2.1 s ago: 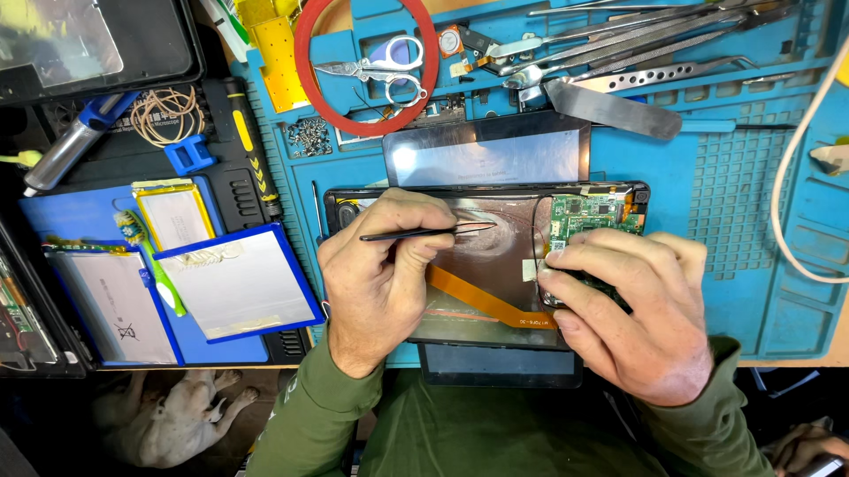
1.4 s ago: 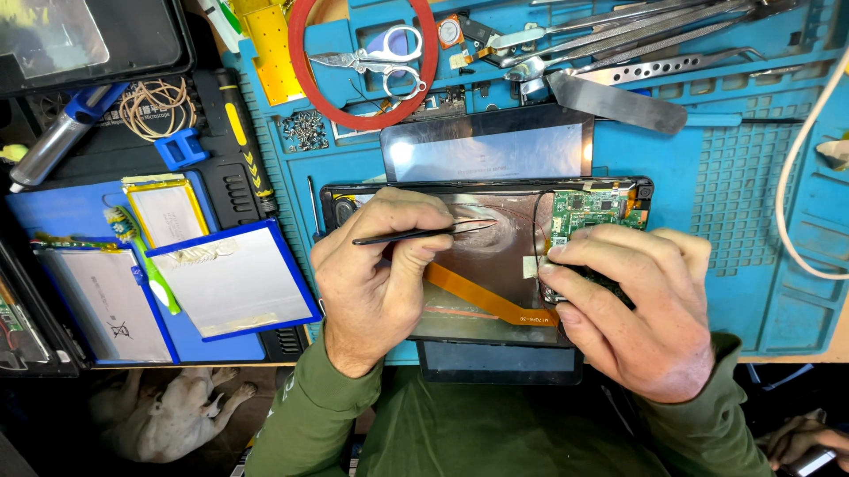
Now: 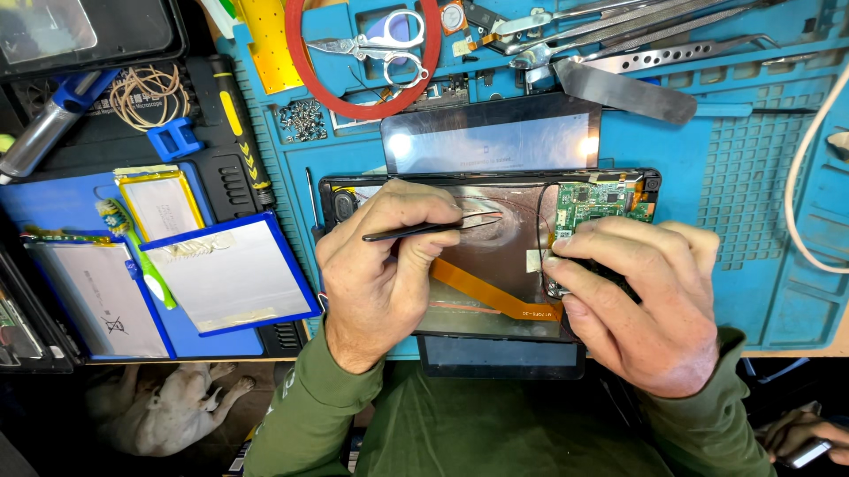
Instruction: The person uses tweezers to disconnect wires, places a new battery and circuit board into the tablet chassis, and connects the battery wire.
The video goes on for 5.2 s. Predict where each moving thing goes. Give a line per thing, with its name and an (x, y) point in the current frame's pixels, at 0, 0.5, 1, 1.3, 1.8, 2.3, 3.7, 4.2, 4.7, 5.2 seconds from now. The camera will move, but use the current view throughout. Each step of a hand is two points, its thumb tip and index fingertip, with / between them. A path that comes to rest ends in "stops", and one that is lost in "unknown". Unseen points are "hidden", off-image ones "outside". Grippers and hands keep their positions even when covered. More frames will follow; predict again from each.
black tweezers: (431, 228) (430, 228) (427, 230) (423, 237) (387, 244) (277, 275) (424, 362) (442, 346) stops
thin red tape backing strip: (474, 219) (474, 219) (474, 219) (474, 219) (474, 219) (474, 219) (694, 195) (730, 210) stops
left hand: (443, 224)/(451, 216) (442, 225)/(451, 217) (439, 223)/(447, 220) (436, 231)/(443, 229) (394, 236)/(408, 236) (284, 261)/(299, 264) (436, 371)/(445, 349) (452, 352)/(459, 333) (459, 340)/(462, 327) (457, 340)/(461, 327)
right hand: (572, 292)/(548, 263) (575, 288)/(547, 263) (573, 289)/(547, 263) (574, 284)/(546, 262) (573, 282)/(548, 261) (575, 296)/(553, 262) (720, 241)/(752, 219) (600, 306)/(605, 264) (619, 291)/(602, 270) (624, 289)/(603, 269)

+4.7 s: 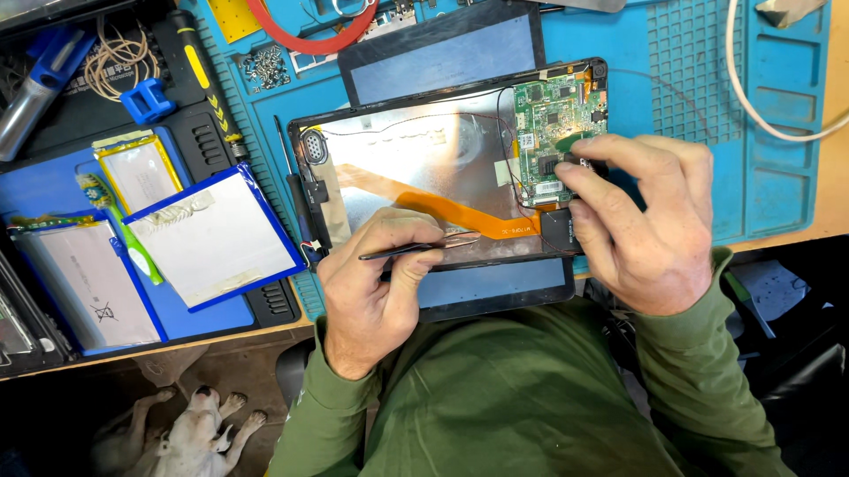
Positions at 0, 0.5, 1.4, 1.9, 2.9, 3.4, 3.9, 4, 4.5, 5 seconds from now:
black tweezers: (419, 248) (417, 251) (416, 251) (415, 252) (419, 252) (415, 247) (419, 256) (420, 264) (424, 276) (428, 285)
left hand: (430, 242)/(434, 237) (428, 245)/(433, 238) (425, 247)/(432, 242) (423, 248)/(431, 241) (430, 243)/(437, 242) (427, 243)/(432, 235) (427, 252)/(435, 246) (430, 259)/(438, 252) (440, 263)/(443, 259) (435, 271)/(444, 268)

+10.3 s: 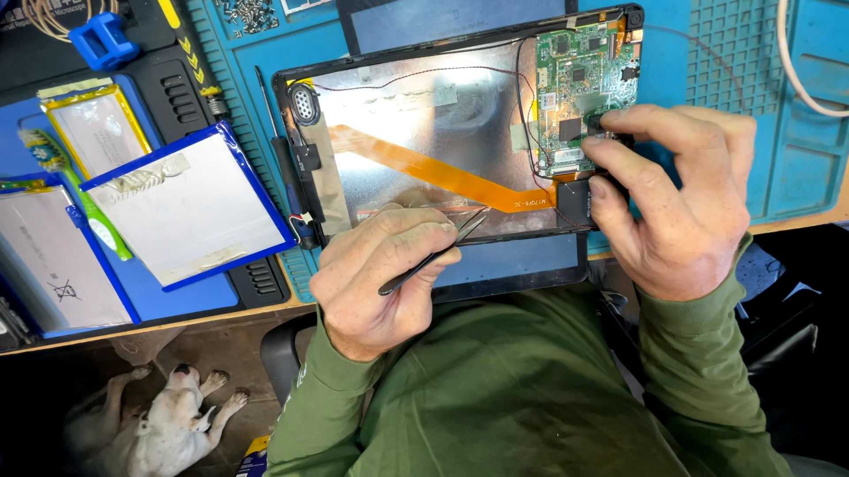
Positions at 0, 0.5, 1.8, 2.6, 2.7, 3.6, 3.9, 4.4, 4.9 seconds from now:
right hand: (603, 165)/(592, 141) (603, 165)/(593, 142) (594, 173)/(581, 156) stops

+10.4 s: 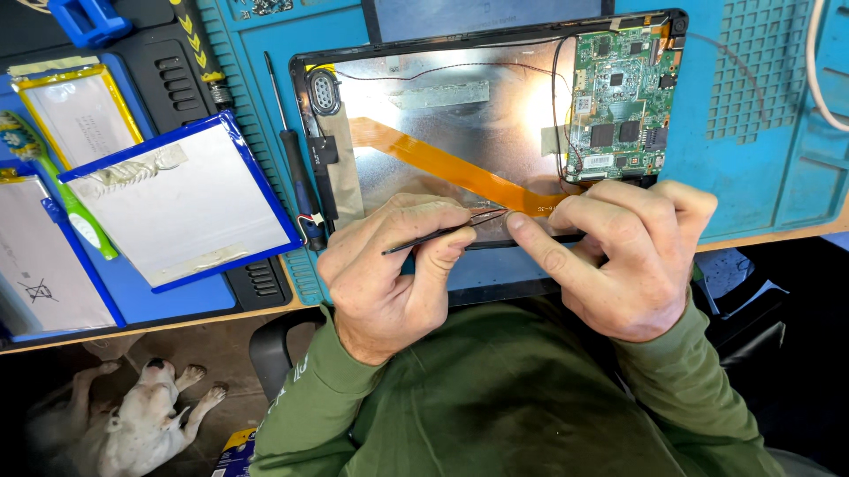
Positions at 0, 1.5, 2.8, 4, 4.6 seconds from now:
black tweezers: (446, 231) (444, 237) (461, 247) stops
left hand: (461, 233)/(461, 215) (458, 236)/(465, 220) (477, 246)/(477, 234) (480, 247)/(480, 235) (483, 250)/(483, 237)
right hand: (544, 204)/(512, 221) (568, 222)/(513, 216) (554, 232)/(517, 225) stops

